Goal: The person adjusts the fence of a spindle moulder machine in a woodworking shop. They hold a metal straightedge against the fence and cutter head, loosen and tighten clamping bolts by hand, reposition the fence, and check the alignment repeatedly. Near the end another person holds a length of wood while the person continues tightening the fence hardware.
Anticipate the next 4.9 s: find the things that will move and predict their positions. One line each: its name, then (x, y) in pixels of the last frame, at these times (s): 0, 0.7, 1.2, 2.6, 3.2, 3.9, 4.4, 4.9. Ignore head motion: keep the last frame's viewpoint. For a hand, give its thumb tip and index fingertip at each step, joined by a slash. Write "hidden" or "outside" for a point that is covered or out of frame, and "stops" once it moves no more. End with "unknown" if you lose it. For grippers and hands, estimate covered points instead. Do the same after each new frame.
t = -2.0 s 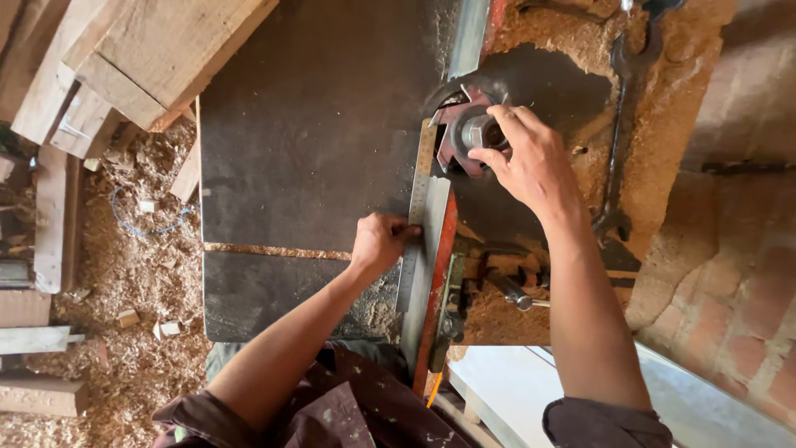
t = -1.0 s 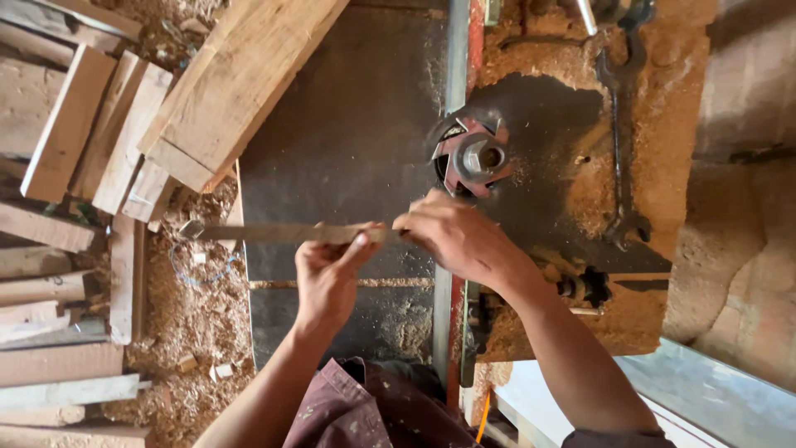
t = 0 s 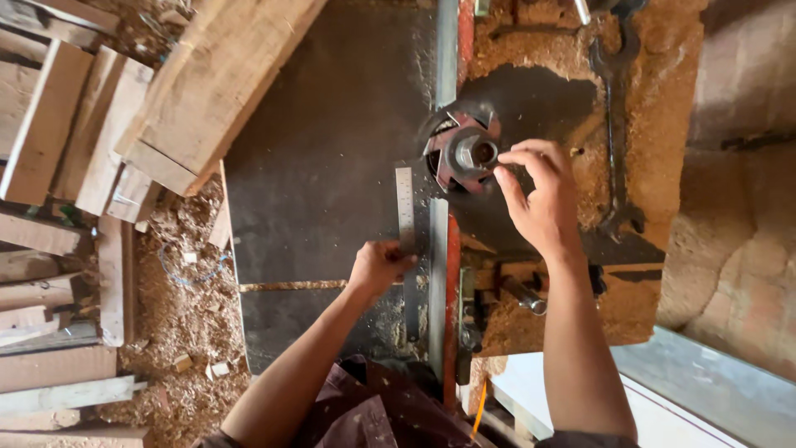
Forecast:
steel ruler: (408, 253) (422, 238) (426, 231) stops
left hand: (415, 257)/(412, 254) (427, 244)/(423, 237) (429, 237)/(423, 232) stops
right hand: (500, 171)/(506, 160) (477, 159)/(489, 127) (467, 168)/(484, 125) (468, 165)/(480, 123) (465, 166)/(478, 124) stops

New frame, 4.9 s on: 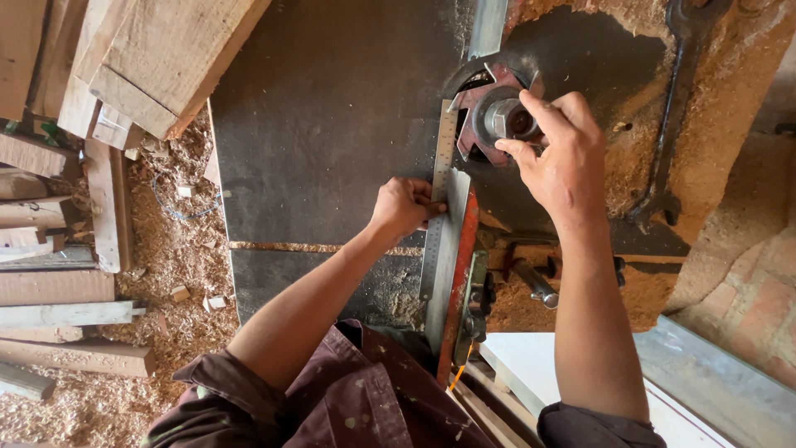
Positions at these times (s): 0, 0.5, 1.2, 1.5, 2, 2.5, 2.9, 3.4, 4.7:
right hand: (498, 147)/(524, 96) (501, 143)/(530, 97) (586, 167)/(602, 127) (714, 251)/(643, 231) (691, 238)/(622, 224) (666, 241)/(611, 227) (670, 237)/(619, 228) (665, 228)/(604, 221) (651, 227)/(598, 217)

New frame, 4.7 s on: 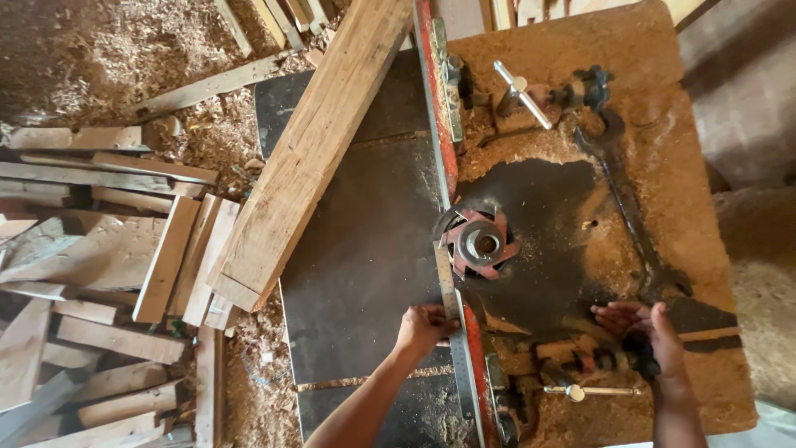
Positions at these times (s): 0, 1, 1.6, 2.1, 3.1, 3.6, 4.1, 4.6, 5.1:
left hand: (457, 323)/(456, 316) (458, 328)/(454, 325) (457, 329)/(454, 326) (455, 328)/(453, 322) (454, 331)/(450, 329) (450, 334)/(450, 329) (450, 334)/(448, 333) (452, 335)/(444, 337) (453, 336)/(451, 329)
right hand: (659, 300)/(608, 302) (688, 324)/(632, 322) (680, 316)/(624, 312) (672, 315)/(619, 307) (578, 378)/(565, 373) (682, 361)/(641, 338) (689, 327)/(638, 311) (675, 322)/(620, 312) (690, 326)/(633, 305)

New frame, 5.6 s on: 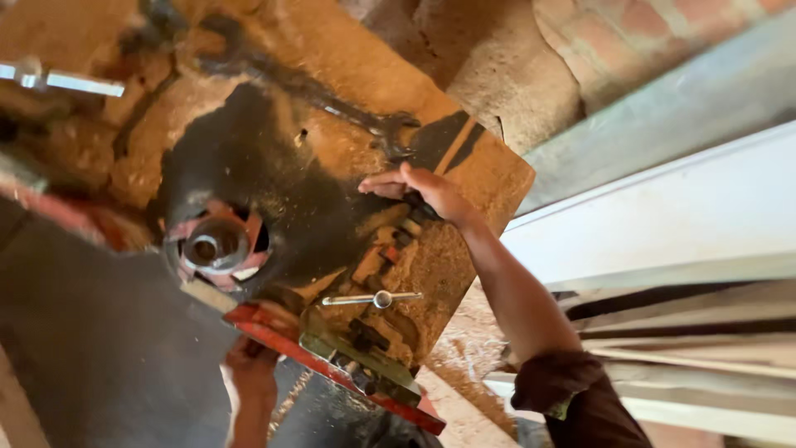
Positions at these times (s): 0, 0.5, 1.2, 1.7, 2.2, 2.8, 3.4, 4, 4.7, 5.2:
steel ruler: (249, 321) (224, 314) (224, 379) (305, 344) (306, 331) (328, 319) (339, 287) (339, 438) outside outside
red and grey metal fence: (330, 367) (330, 367) (330, 367) (343, 378) (340, 367) (343, 362) (351, 347) stops
left hand: (276, 339)/(270, 322) (263, 337)/(259, 327) (253, 370)/(248, 364) (303, 353)/(305, 334) (302, 341)/(306, 324) (309, 336)/(309, 321) (318, 307)/(313, 302) outside (166, 422)/(139, 396) (165, 418)/(142, 397)
right hand: (420, 156)/(376, 173) (441, 143)/(379, 168) (425, 335)/(430, 315) (345, 396)/(385, 371) (346, 388)/(387, 354) (351, 371)/(384, 335) (354, 362)/(393, 342) (339, 398)/(329, 399) (326, 393)/(337, 380) (312, 424)/(318, 420)

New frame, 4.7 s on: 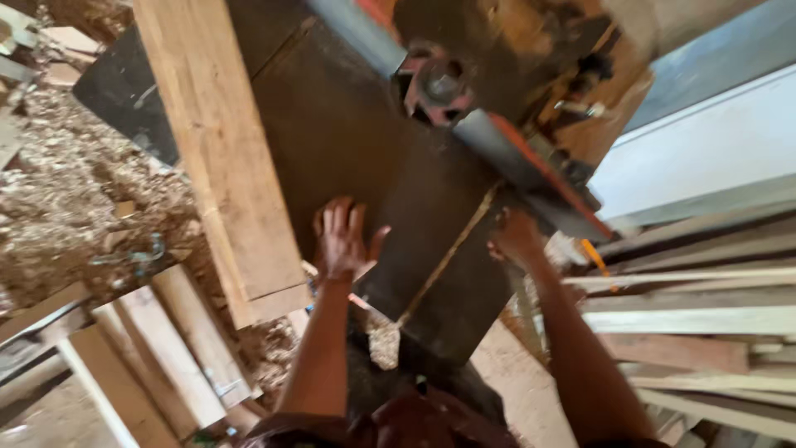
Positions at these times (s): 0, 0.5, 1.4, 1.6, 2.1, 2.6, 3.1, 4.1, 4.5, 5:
steel ruler: (520, 280) (509, 310) (500, 355) (537, 281) (511, 283) (516, 213) (418, 360) (589, 217) (579, 232) (586, 237)
red and grey metal fence: (532, 174) (532, 174) (532, 174) (532, 174) (532, 174) (532, 174) (532, 174) (521, 182) (519, 195) (521, 195)
left hand: (384, 227)/(360, 205) (382, 223)/(361, 206) (377, 220)/(361, 208) (378, 219)/(360, 206) (385, 220)/(363, 206) (384, 221)/(363, 204) (381, 228)/(357, 196) (535, 190)/(526, 147) (535, 208)/(521, 153) (534, 195)/(500, 169)
right hand: (489, 233)/(494, 226) (487, 248)/(489, 248) (469, 294)/(471, 291) (517, 224)/(519, 212) (490, 233)/(486, 207) (490, 196)/(495, 203) (372, 355)/(375, 359) (585, 185)/(585, 190) (574, 199)/(578, 203) (586, 213)/(577, 217)

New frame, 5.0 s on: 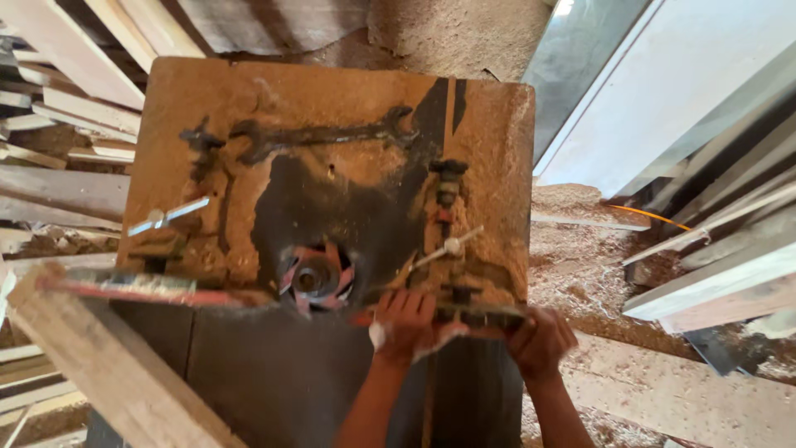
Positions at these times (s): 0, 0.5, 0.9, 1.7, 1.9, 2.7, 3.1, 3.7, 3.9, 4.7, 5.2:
steel ruler: (547, 333) (548, 291) (544, 308) (544, 294) (581, 289) (527, 215) (511, 190) (518, 167) (533, 139) (531, 102) (507, 119)
red and grey metal fence: (455, 326) (459, 303) (457, 321) (456, 307) (461, 305) stops
left hand: (465, 324)/(427, 303) (452, 278)/(431, 282) (447, 291)/(428, 301) (447, 275)/(429, 272) (445, 264)/(430, 272) (421, 266)/(405, 283) (426, 268)/(410, 285) (436, 259)/(417, 277) (430, 257)/(413, 276) (438, 249)/(419, 267) (437, 252)/(418, 271)
right hand: (531, 308)/(530, 310) (527, 267)/(529, 273) (527, 282)/(530, 282) (528, 276)/(529, 280) (554, 264)/(544, 259) (501, 214)/(491, 209) (489, 184)/(488, 190) (490, 175)/(487, 172) (487, 153)/(487, 153) (501, 67)/(508, 70) (489, 124)/(465, 127)

